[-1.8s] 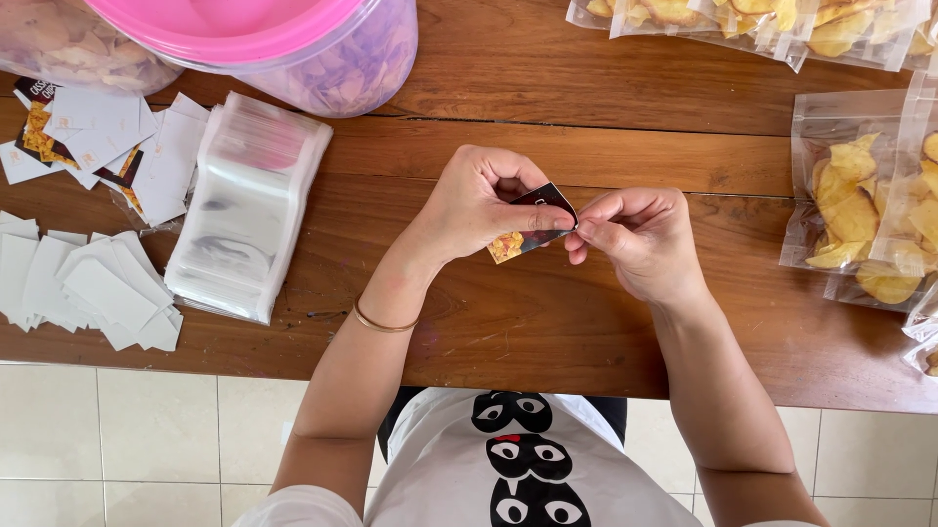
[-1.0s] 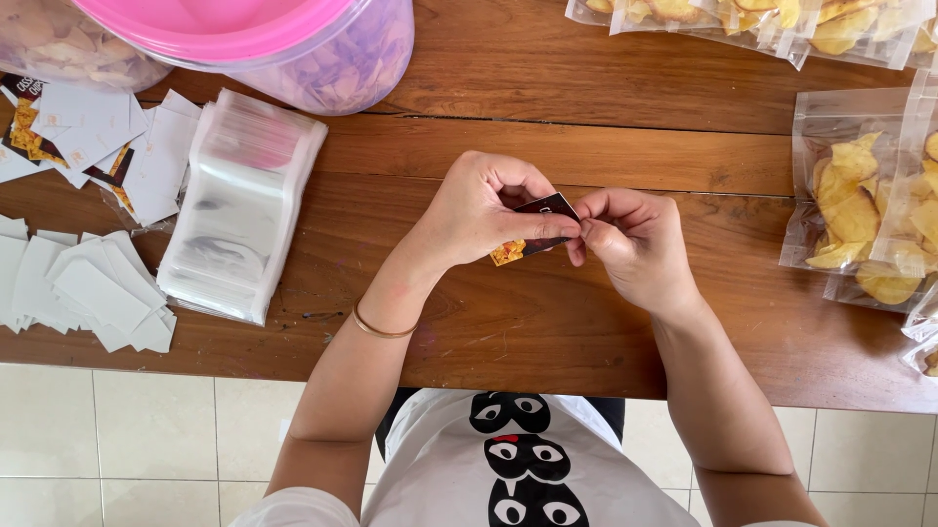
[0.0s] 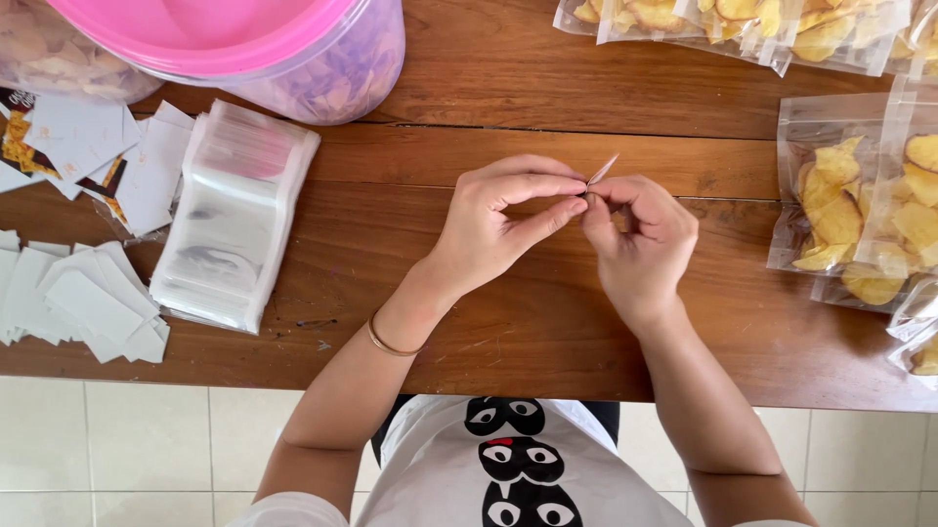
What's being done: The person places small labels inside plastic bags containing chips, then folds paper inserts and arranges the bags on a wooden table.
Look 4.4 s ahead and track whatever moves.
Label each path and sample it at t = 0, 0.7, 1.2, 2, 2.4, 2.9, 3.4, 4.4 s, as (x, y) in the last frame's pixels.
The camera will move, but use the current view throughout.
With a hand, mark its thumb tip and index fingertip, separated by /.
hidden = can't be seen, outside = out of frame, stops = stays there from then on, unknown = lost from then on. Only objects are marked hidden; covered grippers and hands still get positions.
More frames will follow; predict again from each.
cassava chips sticker label: (601, 173) (576, 175) (503, 169) (173, 358) (394, 241) (712, 286) outside (841, 285)
white sticker backing paper: hidden (596, 178) (648, 135) (116, 303) stops
clear zip bag of chips: hidden hidden hidden hidden hidden outside outside (872, 169)
left hand: (585, 206)/(583, 191) (553, 176)/(555, 175) (471, 187)/(472, 175) (133, 385)/(159, 384) (362, 275)/(369, 277) (690, 312)/(687, 304) outside (884, 206)/(844, 109)
right hand: (594, 190)/(592, 196) (629, 192)/(620, 187) (644, 142)/(642, 149) (99, 285)/(51, 260) (498, 252)/(515, 245) (753, 305)/(751, 300) outside (889, 289)/(915, 282)

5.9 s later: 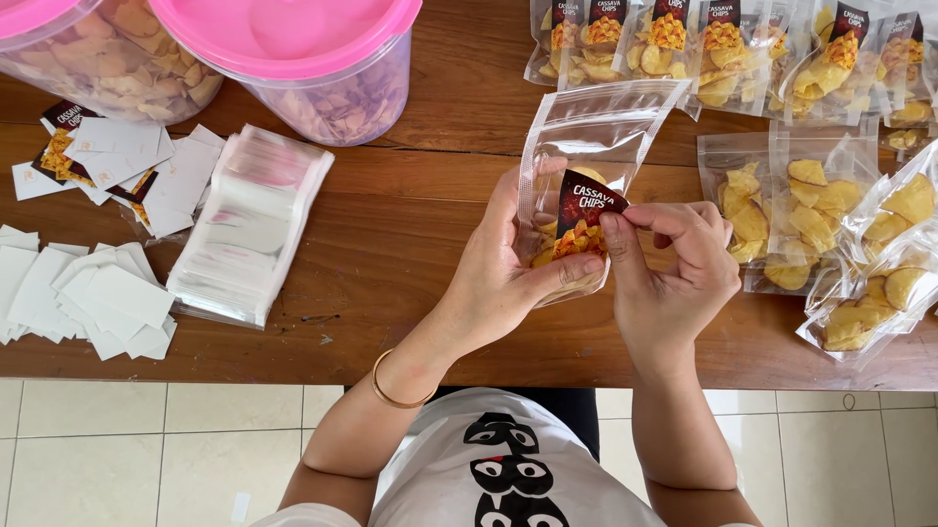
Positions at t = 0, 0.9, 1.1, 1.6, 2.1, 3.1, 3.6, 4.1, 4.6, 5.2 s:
cassava chips sticker label: (585, 217) (608, 249) (601, 257) (583, 239) (583, 178) outside outside hidden hidden hidden
clear zip bag of chips: (586, 190) (621, 224) (614, 234) (592, 225) (576, 167) outside outside hidden hidden hidden
left hand: (610, 266)/(569, 162) (621, 308)/(607, 202) (617, 305)/(602, 204) (577, 233)/(587, 194) (609, 227)/(579, 141) outside (932, 113)/(922, 113) (660, 145)/(656, 146) (101, 178)/(81, 164) (158, 174)/(123, 152)
right hand: (603, 210)/(624, 219) (580, 247)/(781, 110) (595, 207)/(747, 97) (580, 245)/(659, 113) (593, 231)/(610, 188) outside outside (715, 108)/(692, 121) (334, 356)/(334, 363) (355, 305)/(350, 302)

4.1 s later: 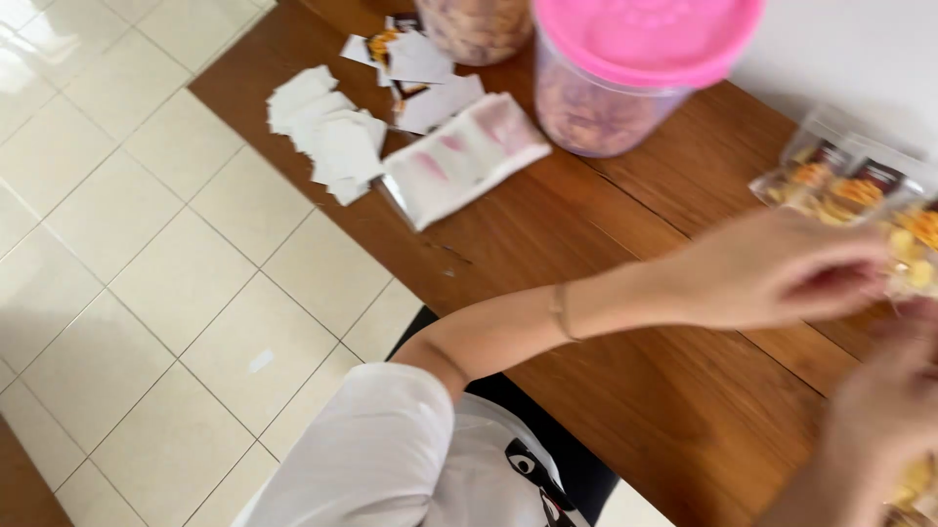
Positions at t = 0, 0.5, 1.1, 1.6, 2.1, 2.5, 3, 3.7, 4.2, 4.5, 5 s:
cassava chips sticker label: hidden hidden hidden hidden hidden (411, 70) (610, 171) (669, 266) (668, 270) (661, 274) (655, 283)
white sticker backing paper: hidden hidden hidden hidden hidden (411, 70) (610, 171) (669, 266) (668, 270) (661, 274) (655, 283)
left hand: (864, 298)/(861, 296) (389, 68)/(385, 52) (411, 89)/(403, 62) (405, 101)/(386, 87) (436, 83)/(416, 59) (422, 76)/(410, 62) (619, 186)/(607, 195) (700, 264)/(688, 262) (703, 277)/(690, 289) (692, 288)/(683, 293) (666, 295)/(672, 301)
right hand: (933, 314)/(896, 313) (442, 287)/(441, 291) (481, 263)/(480, 258) (478, 259)/(475, 256) (479, 261)/(477, 258) (480, 258)/(478, 255) (665, 229)/(631, 218) (687, 283)/(690, 275) (697, 305)/(689, 301) (682, 310)/(676, 310) (671, 312)/(676, 317)

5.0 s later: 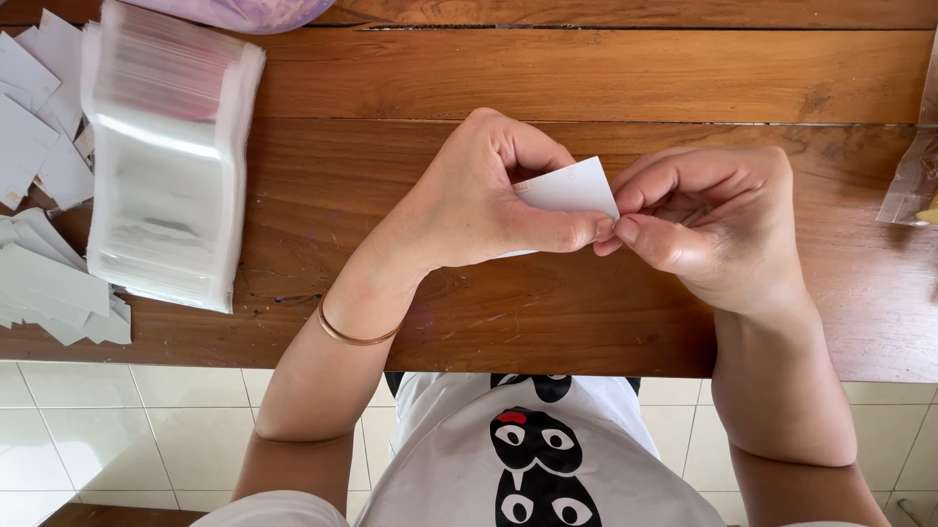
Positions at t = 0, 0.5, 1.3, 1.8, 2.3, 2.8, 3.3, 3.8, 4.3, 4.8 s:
cassava chips sticker label: (561, 202) (557, 200) (570, 207) (658, 116) (671, 114) (717, 64) (808, 30) (736, 68) (774, 91) (676, 168)
white sticker backing paper: (561, 202) (557, 201) (570, 208) (644, 133) (622, 112) (569, 59) outside outside (42, 278) (42, 278)
left hand: (585, 231)/(599, 235) (609, 223)/(603, 233) (620, 235)/(607, 236) (647, 191)/(652, 121) (604, 138)/(594, 144) (515, 85)/(503, 102) (387, 54)/(389, 49) outside (281, 205)/(342, 175) (648, 161)/(656, 125)
right hand: (609, 222)/(621, 225) (612, 216)/(611, 226) (632, 232)/(625, 236) (641, 153)/(649, 152) (699, 149)/(696, 139) (762, 116)/(752, 111) (829, 78)/(806, 81) (759, 121)/(762, 140) (745, 166)/(734, 165) (746, 309)/(733, 243)

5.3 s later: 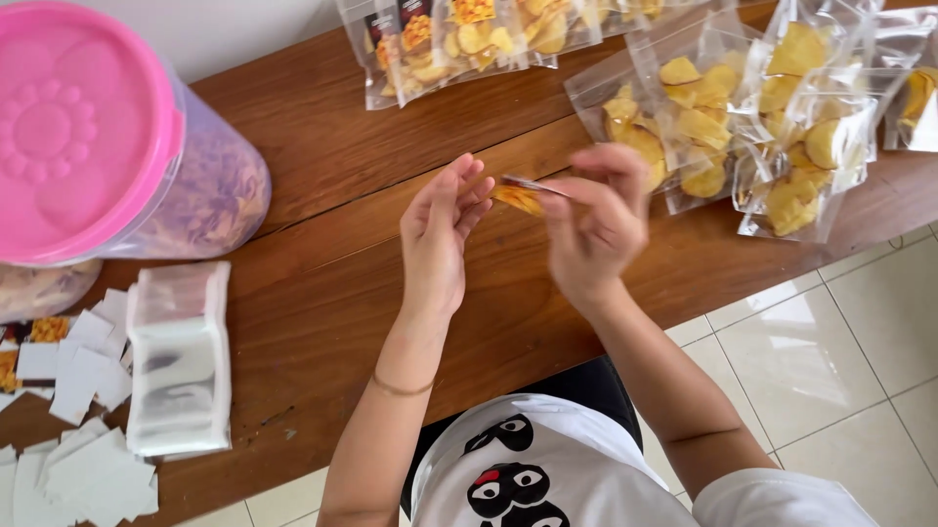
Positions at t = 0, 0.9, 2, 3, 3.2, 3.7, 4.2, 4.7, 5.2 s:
cassava chips sticker label: (525, 195) (631, 304) (432, 212) (412, 232) (410, 232) (411, 229) (410, 226) (403, 227) (415, 246)
clear zip bag of chips: (693, 105) (721, 90) (328, 222) (334, 210) (335, 210) (327, 210) (336, 210) (332, 210) (382, 219)
left hand: (451, 175)/(471, 160) (710, 41)/(650, 43) (341, 196)/(356, 192) (342, 202)/(383, 190) (341, 202)/(382, 190) (340, 206)/(382, 196) (345, 207)/(387, 193) (344, 210)/(384, 195) (365, 214)/(414, 211)
right hand: (545, 191)/(547, 183) (630, 314)/(650, 302) (426, 192)/(429, 200) (413, 208)/(424, 215) (412, 209)/(422, 215) (410, 210)/(427, 219) (410, 208)/(422, 215) (398, 208)/(409, 206) (403, 243)/(489, 116)

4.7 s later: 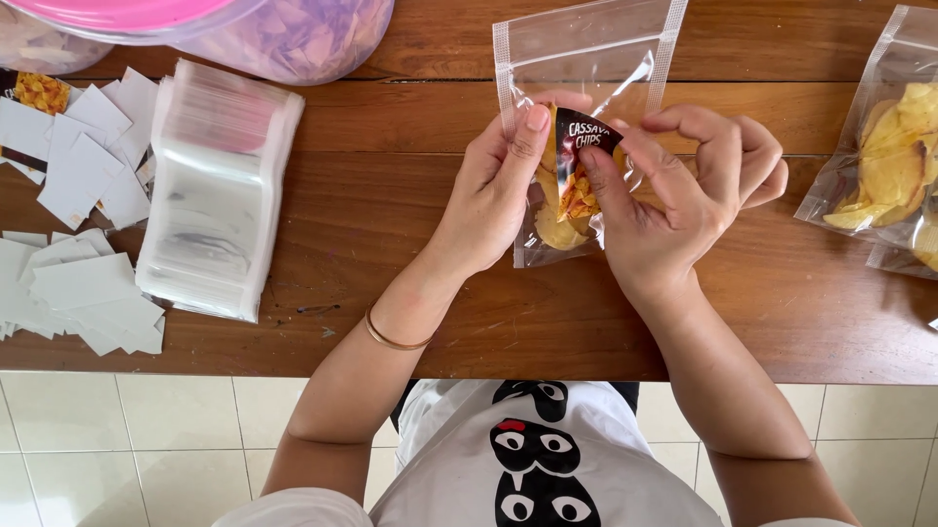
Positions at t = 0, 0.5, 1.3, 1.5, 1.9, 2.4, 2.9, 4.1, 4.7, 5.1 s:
cassava chips sticker label: (583, 162) (593, 201) (563, 178) (548, 165) (557, 169) (603, 167) (570, 111) (724, 37) outside outside
clear zip bag of chips: (577, 135) (613, 168) (583, 147) (568, 139) (575, 145) (606, 143) (563, 104) (726, 32) outside outside
left hand: (538, 115)/(591, 110) (570, 137)/(615, 150) (540, 115)/(518, 165) (521, 102)/(507, 158) (531, 108)/(506, 164) (584, 240)/(598, 151) (554, 123)/(559, 110) (492, 77)/(521, 68) outside outside
right hand: (593, 134)/(606, 136) (577, 187)/(802, 46) (577, 162)/(617, 87) (549, 219)/(571, 125) (546, 236)/(548, 150) (636, 131)/(623, 147) (592, 161)/(608, 122) (767, 100)/(757, 118) outside outside

